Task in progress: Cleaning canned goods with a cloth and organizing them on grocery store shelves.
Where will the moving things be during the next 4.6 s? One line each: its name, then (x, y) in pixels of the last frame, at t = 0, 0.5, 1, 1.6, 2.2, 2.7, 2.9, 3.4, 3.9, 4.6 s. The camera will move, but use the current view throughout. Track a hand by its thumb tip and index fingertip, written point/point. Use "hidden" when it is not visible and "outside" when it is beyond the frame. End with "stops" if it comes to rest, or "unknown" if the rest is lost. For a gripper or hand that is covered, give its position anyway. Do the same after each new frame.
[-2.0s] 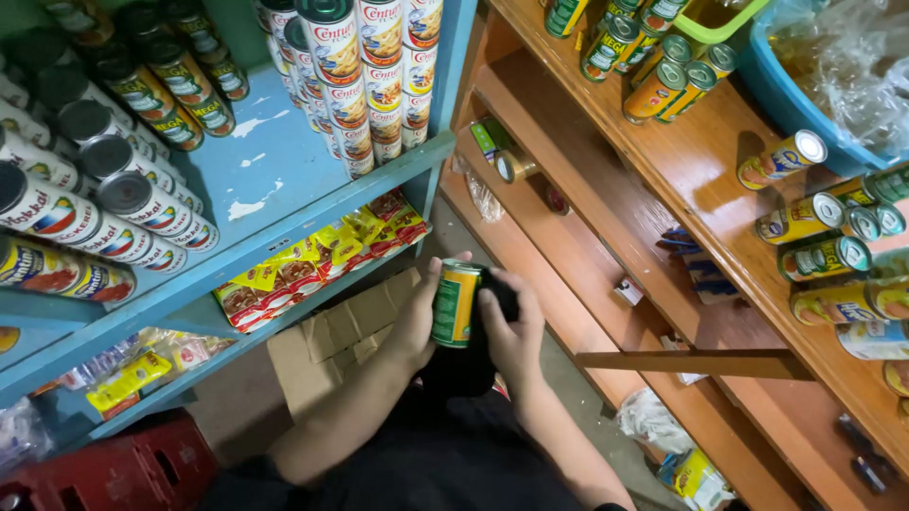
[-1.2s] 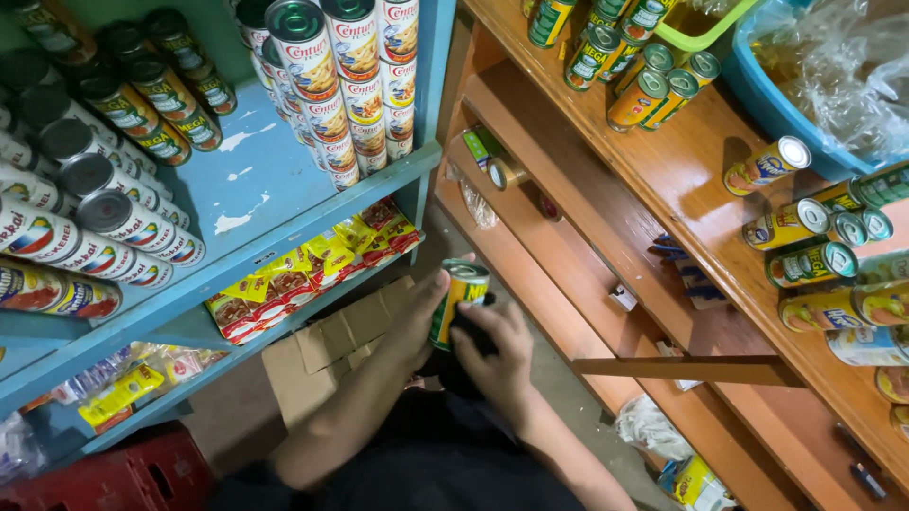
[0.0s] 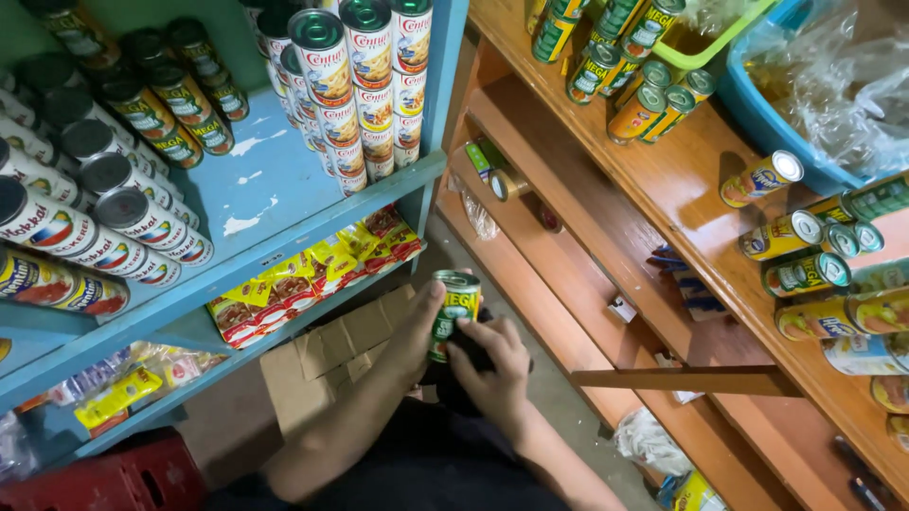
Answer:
green and yellow Mega sardine can: (453, 315) (455, 310) (445, 307) (437, 286) (523, 272) (508, 267) (516, 243) (546, 232) (517, 254) (524, 275)
black cloth: (466, 372) (468, 363) (468, 360) (461, 340) (519, 329) (682, 241) (630, 160) (575, 226) (537, 292) (553, 262)
left hand: (442, 285)/(468, 275) (451, 285)/(464, 266) (437, 274)/(457, 266) (429, 270)/(436, 247) (508, 252)/(511, 231) (472, 246)/(515, 230) (485, 226)/(526, 214) (517, 206)/(540, 215) (498, 232)/(508, 242) (504, 264)/(515, 258)
right hand: (448, 344)/(461, 320) (455, 322)/(468, 299) (462, 306)/(472, 281) (450, 303)/(452, 277) (548, 254)/(547, 232) (804, 158)/(821, 132) (738, 125)/(756, 114) (602, 271)/(597, 248) (569, 237)/(574, 222) (668, 191)/(681, 181)

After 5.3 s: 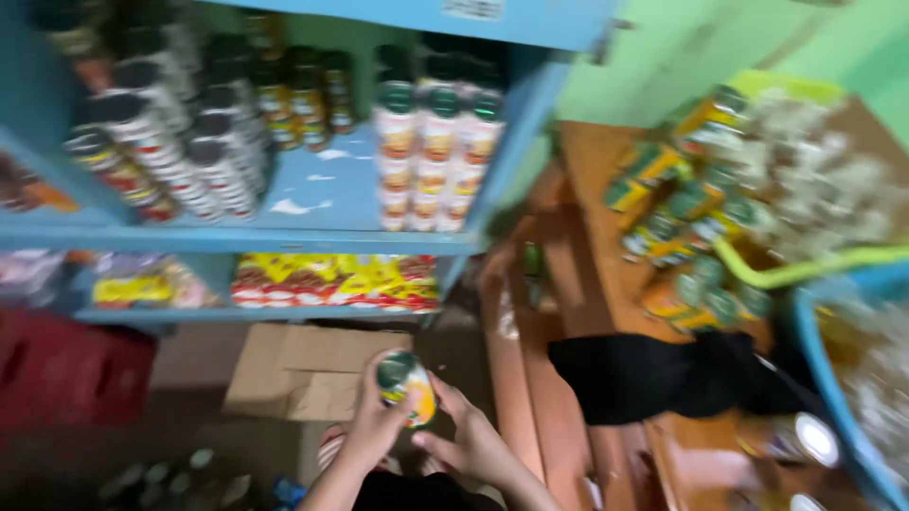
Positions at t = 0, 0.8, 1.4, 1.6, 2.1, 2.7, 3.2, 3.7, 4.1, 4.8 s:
green and yellow Mega sardine can: (406, 387) (320, 187) (328, 115) (335, 111) (348, 112) (343, 107) (338, 109) (338, 107) (342, 107) (362, 124)
left hand: (417, 396)/(397, 354) (294, 223)/(291, 201) (326, 134)/(330, 126) (352, 135)/(339, 113) (351, 145)/(340, 126) (344, 141)/(338, 122) (341, 140)/(335, 120) (338, 136)/(333, 117) (341, 137)/(334, 120) (327, 259)/(321, 272)
right hand: (422, 445)/(427, 379) (336, 207)/(365, 218) (337, 139)/(355, 119) (369, 115)/(361, 117) (361, 148)/(373, 136) (349, 139)/(367, 126) stops

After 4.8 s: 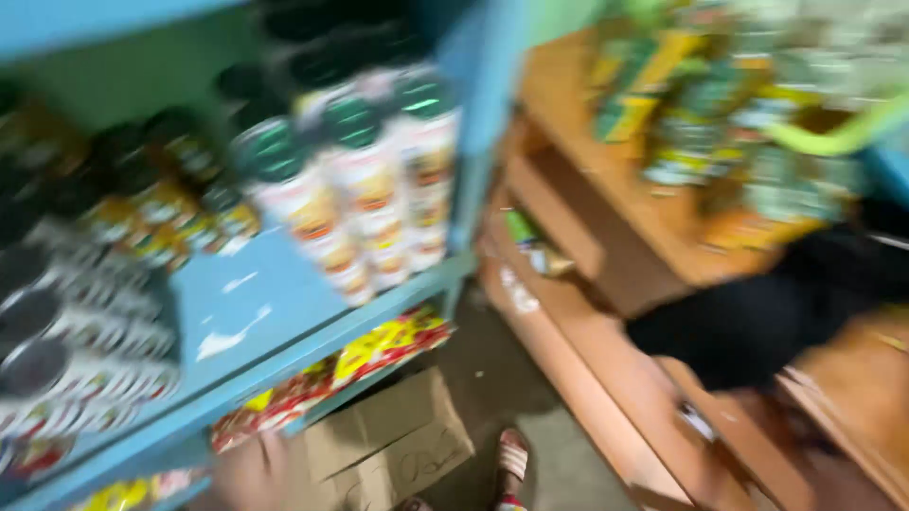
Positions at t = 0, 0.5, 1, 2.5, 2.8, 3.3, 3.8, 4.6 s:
black cloth: (767, 312) (767, 312) (731, 398) outside outside outside outside outside
green and yellow Mega sardine can: (673, 156) (673, 156) (590, 179) outside outside outside outside outside
left hand: (250, 389)/(251, 407) (546, 338)/(537, 297) (589, 190)/(567, 154) outside/(396, 471) outside/(416, 491) outside/(507, 501) outside outside

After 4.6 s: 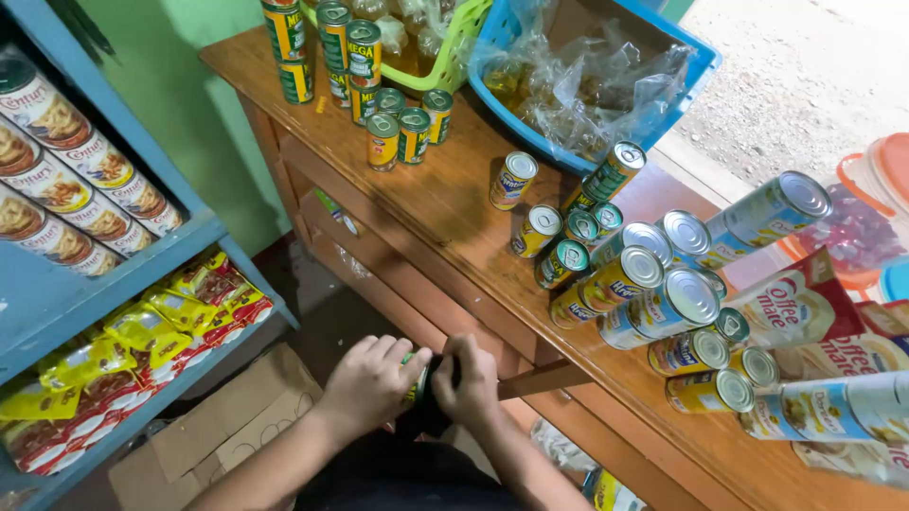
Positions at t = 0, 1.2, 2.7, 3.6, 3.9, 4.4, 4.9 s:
black cloth: (430, 405) (423, 408) (457, 390) (474, 374) (469, 372) (437, 379) (440, 396)
green and yellow Mega sardine can: (412, 379) (400, 386) (425, 355) (400, 315) (405, 312) (414, 342) (415, 362)
left hand: (414, 372)/(422, 348) (395, 390)/(404, 351) (439, 355)/(434, 322) (421, 318)/(401, 278) (411, 305)/(408, 281) (421, 337)/(431, 318) (421, 355)/(426, 338)
right hand: (443, 367)/(444, 356) (427, 368)/(427, 357) (454, 355)/(454, 343) (511, 331)/(514, 313) (489, 347)/(501, 325) (448, 350)/(455, 328) (438, 372)/(442, 357)

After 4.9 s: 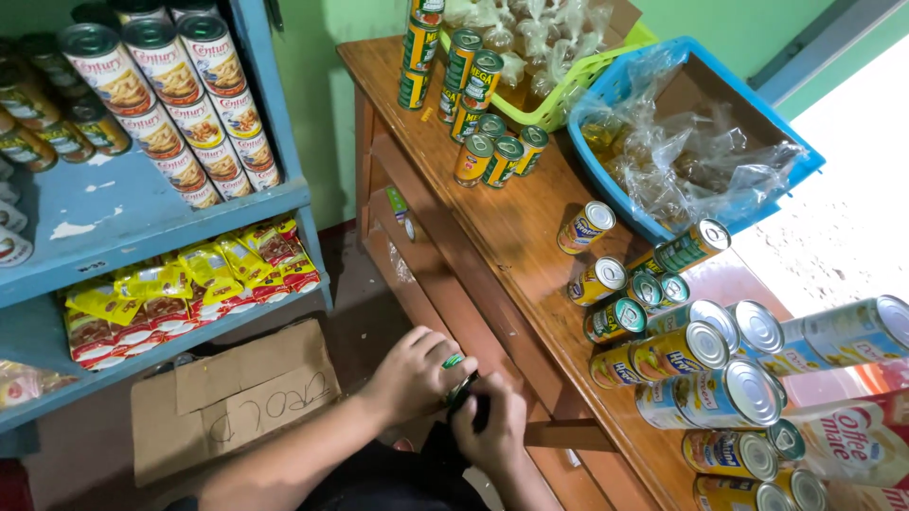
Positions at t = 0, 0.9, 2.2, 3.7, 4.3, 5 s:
black cloth: (466, 419) (379, 386) (245, 331) (259, 346) (228, 330) (263, 349)
green and yellow Mega sardine can: (454, 378) (357, 366) (135, 318) (249, 339) (235, 345) (255, 338)
left hand: (460, 373)/(472, 358) (356, 362)/(363, 334) (177, 326)/(122, 282) (256, 341)/(241, 309) (244, 341)/(232, 314) (256, 344)/(252, 311)
right hand: (470, 394)/(479, 381) (381, 349)/(385, 327) (259, 271)/(255, 245) (256, 319)/(251, 289) (225, 325)/(221, 300) (263, 311)/(263, 287)

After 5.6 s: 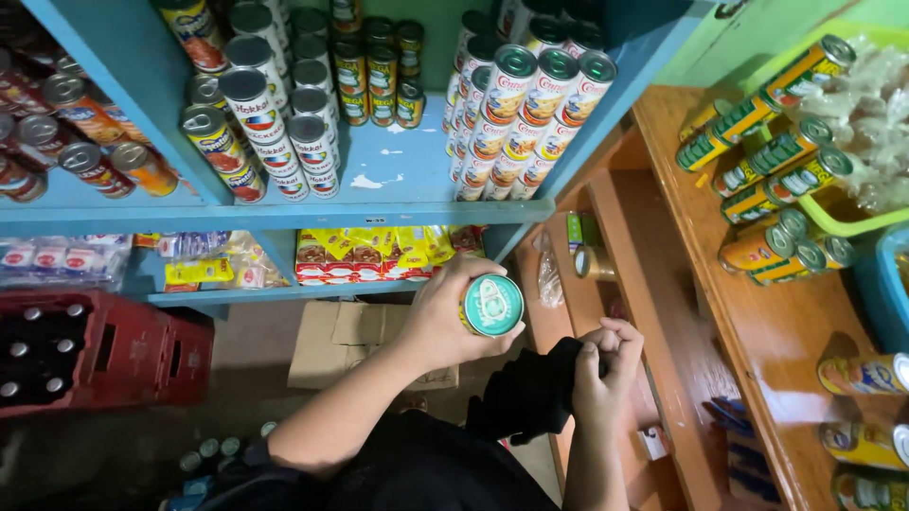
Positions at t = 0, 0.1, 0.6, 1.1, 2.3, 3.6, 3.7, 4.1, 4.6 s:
black cloth: (530, 390) (529, 391) (541, 389) (573, 371) (475, 374) (567, 378) (564, 386) (557, 406) (532, 379)
green and yellow Mega sardine can: (489, 304) (493, 310) (534, 327) (551, 310) (457, 334) (548, 303) (548, 308) (535, 335) (517, 346)
left hand: (512, 330)/(497, 271) (510, 331)/(500, 274) (547, 317)/(546, 282) (551, 314)/(566, 274) (453, 347)/(468, 308) (560, 336)/(562, 274) (560, 335)/(564, 275) (544, 334)/(553, 298) (520, 325)/(531, 316)
right hand: (590, 350)/(605, 324) (589, 351)/(604, 325) (605, 358)/(628, 330) (612, 367)/(677, 357) (481, 334)/(490, 302) (616, 333)/(643, 308) (619, 339)/(645, 314) (625, 363)/(647, 330) (536, 334)/(554, 323)

